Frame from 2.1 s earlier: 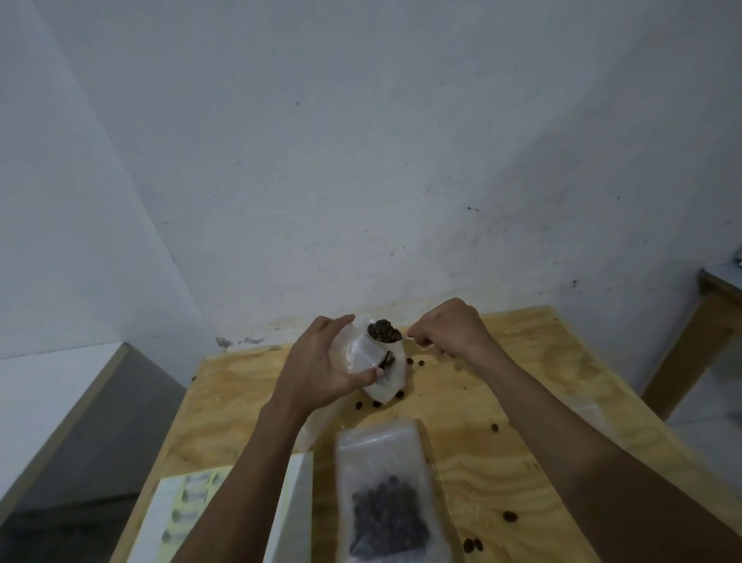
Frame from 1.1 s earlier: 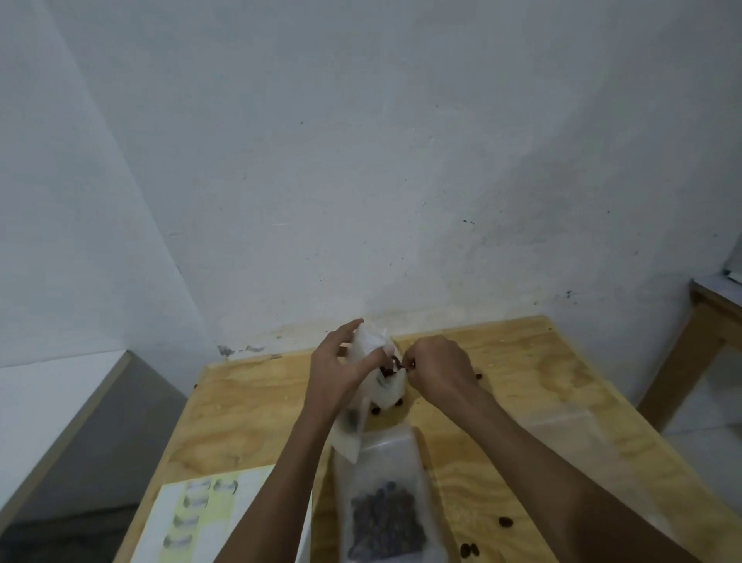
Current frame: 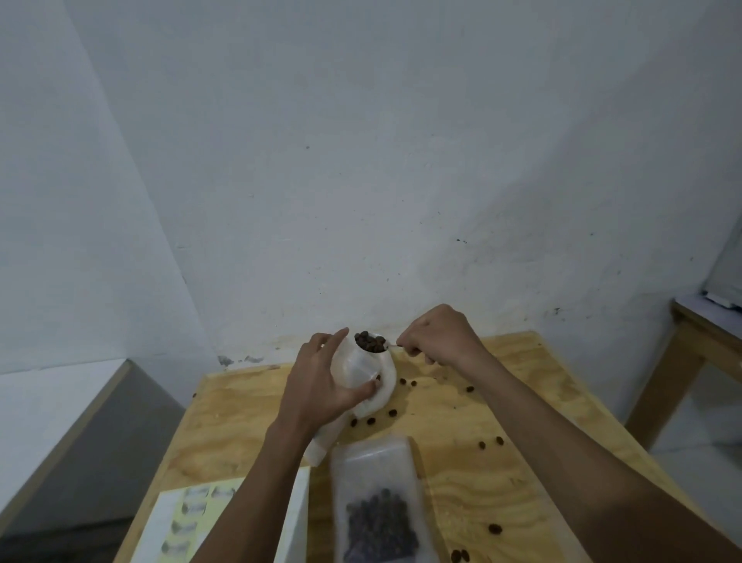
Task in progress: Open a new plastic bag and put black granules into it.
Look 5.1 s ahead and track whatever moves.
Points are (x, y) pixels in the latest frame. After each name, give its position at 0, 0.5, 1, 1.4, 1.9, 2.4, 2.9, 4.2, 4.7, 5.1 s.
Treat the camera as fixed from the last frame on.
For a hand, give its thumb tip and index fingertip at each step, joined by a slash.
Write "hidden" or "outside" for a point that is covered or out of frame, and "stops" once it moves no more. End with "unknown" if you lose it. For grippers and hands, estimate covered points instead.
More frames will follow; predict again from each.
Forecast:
metal spoon: (384, 345) (393, 357) (383, 389) (382, 383) (389, 364) (369, 355) (394, 332) (390, 390) stops
translucent zip pouch: (345, 389) (336, 410) (350, 377) (334, 392) (331, 403) (346, 397) (339, 401) (331, 389) (390, 389) (388, 406)
left hand: (377, 382)/(345, 329) (367, 358)/(336, 330) (356, 323)/(356, 324) (355, 341)/(354, 341) (354, 352)/(330, 327) (377, 379)/(336, 327) (372, 370)/(323, 322) (360, 350)/(309, 305) (356, 325)/(348, 288) (368, 322)/(366, 299)
right hand: (413, 350)/(420, 354) (416, 353)/(409, 362) (402, 390)/(399, 399) (403, 384)/(402, 385) (414, 367)/(418, 372) (401, 350)/(394, 355) (428, 332)/(411, 339) (361, 313)/(365, 332) (408, 303)/(410, 301) (393, 320)/(390, 317)

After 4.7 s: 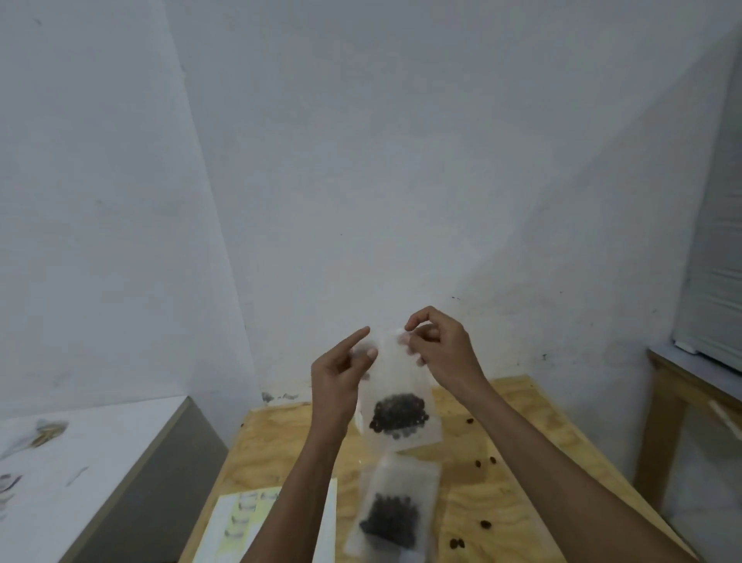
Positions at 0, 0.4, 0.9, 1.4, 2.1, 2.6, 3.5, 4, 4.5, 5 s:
translucent zip pouch: (397, 391) (395, 400) (392, 404) (380, 427) (394, 506) (385, 509) (395, 505) stops
translucent zip pouch: (551, 476) (551, 476) (551, 476) (551, 476) (551, 476) (551, 476) (551, 476) (562, 498) (543, 448) (460, 423)
left hand: (374, 351)/(369, 326) (382, 347)/(381, 332) (381, 355)/(378, 344) (357, 371)/(361, 354) (381, 474)/(379, 462) (371, 474)/(362, 455) (509, 450)/(500, 449) (520, 460)/(518, 454) (512, 407)/(509, 394) (449, 380)/(453, 376)
right hand: (409, 337)/(409, 334) (398, 345)/(396, 343) (402, 354)/(396, 345) (401, 392)/(389, 364) (413, 482)/(414, 451) (401, 478)/(400, 443) (547, 440)/(545, 425) (568, 459)/(565, 442) (550, 407)/(545, 372) (472, 385)/(466, 366)

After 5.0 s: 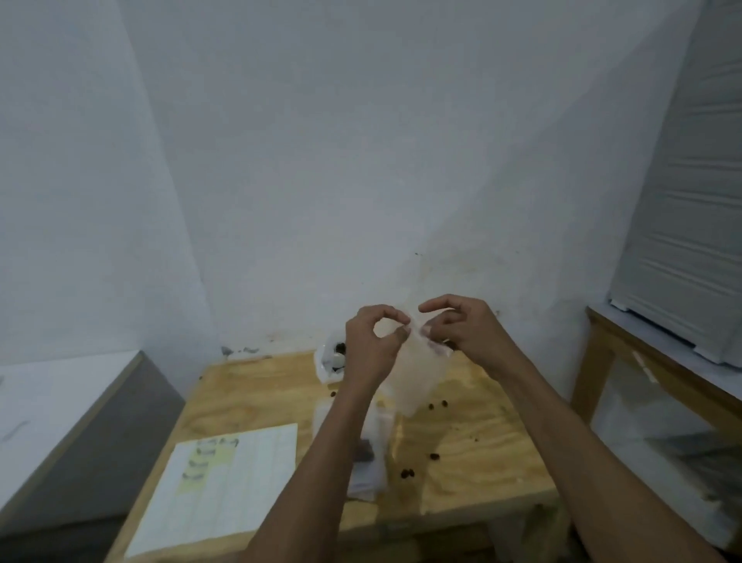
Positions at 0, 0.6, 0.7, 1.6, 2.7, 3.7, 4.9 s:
metal spoon: (366, 367) (366, 367) (366, 367) (366, 367) (366, 367) (358, 346) (368, 353)
translucent zip pouch: (414, 366) (378, 348) (379, 350) (352, 376) (277, 365) (312, 351) (329, 332)
crumpled white plastic bag of dark beans: (332, 358) (332, 358) (332, 358) (332, 358) (332, 358) (332, 358) (359, 349)
left hand: (406, 328)/(410, 323) (371, 331)/(370, 328) (365, 333)/(376, 328) (347, 352)/(359, 341) (332, 353)/(305, 311) (337, 339)/(326, 326) (347, 319)/(346, 326)
right hand: (427, 332)/(423, 314) (390, 337)/(394, 330) (392, 336)/(383, 335) (384, 343)/(367, 334) (373, 339)/(368, 335) (378, 348)/(371, 346) (372, 353)/(372, 356)

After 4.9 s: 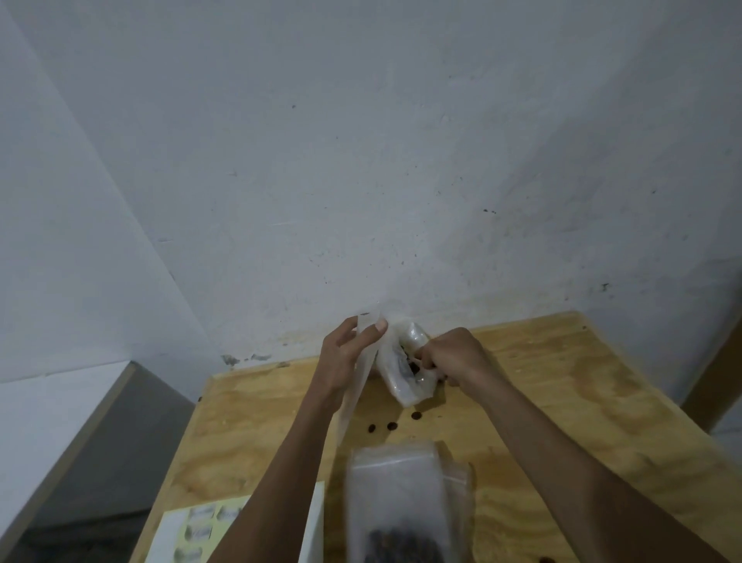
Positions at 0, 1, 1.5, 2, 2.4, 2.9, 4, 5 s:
metal spoon: (417, 360) (423, 365) (442, 374) (438, 381) (433, 379) (420, 348) (426, 392) (434, 357)
translucent zip pouch: (358, 377) (384, 391) (384, 424) (394, 371) (378, 408) (378, 389) (383, 387) (362, 426)
crumpled white plastic bag of dark beans: (406, 366) (424, 392) stops
left hand: (386, 325)/(383, 327) (433, 392)/(392, 328) (433, 365)/(406, 329) (402, 315)/(404, 322) (421, 346)/(407, 327) (423, 390)/(380, 328) (405, 327)/(398, 315) (413, 390)/(379, 338)
right hand: (424, 362)/(425, 366) (450, 364)/(458, 373) (470, 379)/(463, 386) (458, 380)/(458, 387) (458, 383)/(471, 386) (454, 354)/(469, 358) (438, 393)/(452, 405) (455, 366)/(474, 365)

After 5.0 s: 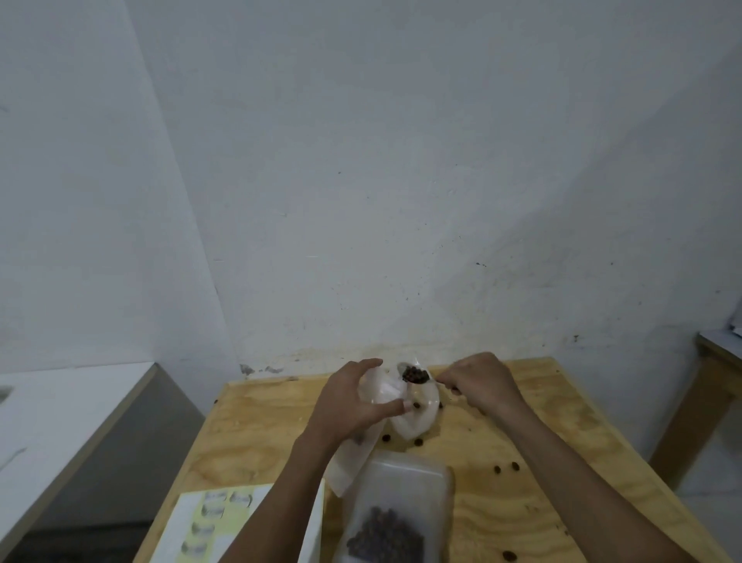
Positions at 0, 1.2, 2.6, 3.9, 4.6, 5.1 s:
metal spoon: (428, 377) (419, 379) (424, 395) (427, 403) hidden hidden
translucent zip pouch: (364, 430) (384, 385) (359, 427) (397, 398) (397, 382) (388, 381)
crumpled white plastic bag of dark beans: (417, 406) (409, 388) (406, 409) (423, 417) (419, 403) (417, 396)
left hand: (409, 401)/(383, 358) (404, 340)/(408, 347) (405, 392)/(388, 359) (430, 353)/(423, 366) (419, 330)/(420, 332) (404, 323)/(411, 328)
right hand: (445, 387)/(461, 386) (435, 381)/(432, 387) (446, 400)/(461, 396) (454, 405)/(444, 410) (445, 418)/(447, 433) (446, 424)/(446, 423)

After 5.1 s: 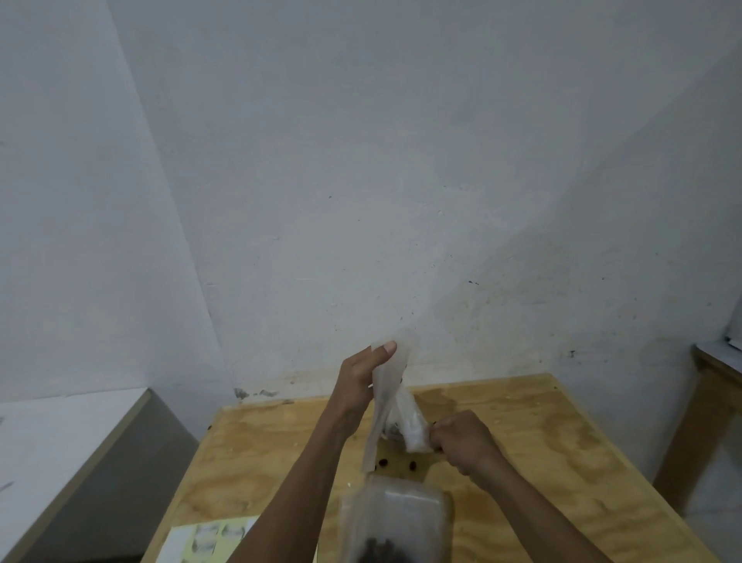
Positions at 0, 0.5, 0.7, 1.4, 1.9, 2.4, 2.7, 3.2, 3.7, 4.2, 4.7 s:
metal spoon: hidden (408, 434) (415, 424) (388, 397) (402, 432) (409, 435) (401, 429) (397, 390) (402, 402) (401, 435) (406, 430)
translucent zip pouch: (383, 404) (357, 446) (359, 451) (352, 455) (357, 418) (361, 412) (347, 421) (336, 447) (332, 451) (350, 422) (353, 420)
crumpled white plastic bag of dark beans: (408, 423) (380, 432) stops
left hand: (396, 345)/(404, 349) (401, 404)/(389, 374) (407, 419)/(389, 371) (400, 424)/(365, 369) (373, 358)/(378, 372) (362, 347)/(375, 358) (375, 373)/(375, 381) (378, 411)/(354, 373) (365, 389)/(352, 381) (348, 353)/(364, 370) (368, 354)/(369, 366)
right hand: (443, 447)/(443, 446) (432, 441)/(422, 445) (431, 431)/(438, 441) (413, 387)/(404, 391) (425, 434)/(411, 435) (422, 439)/(424, 443) (422, 433)/(431, 436) (425, 397)/(438, 396) (428, 399)/(421, 411) (417, 438)/(418, 443) (424, 435)/(422, 447)

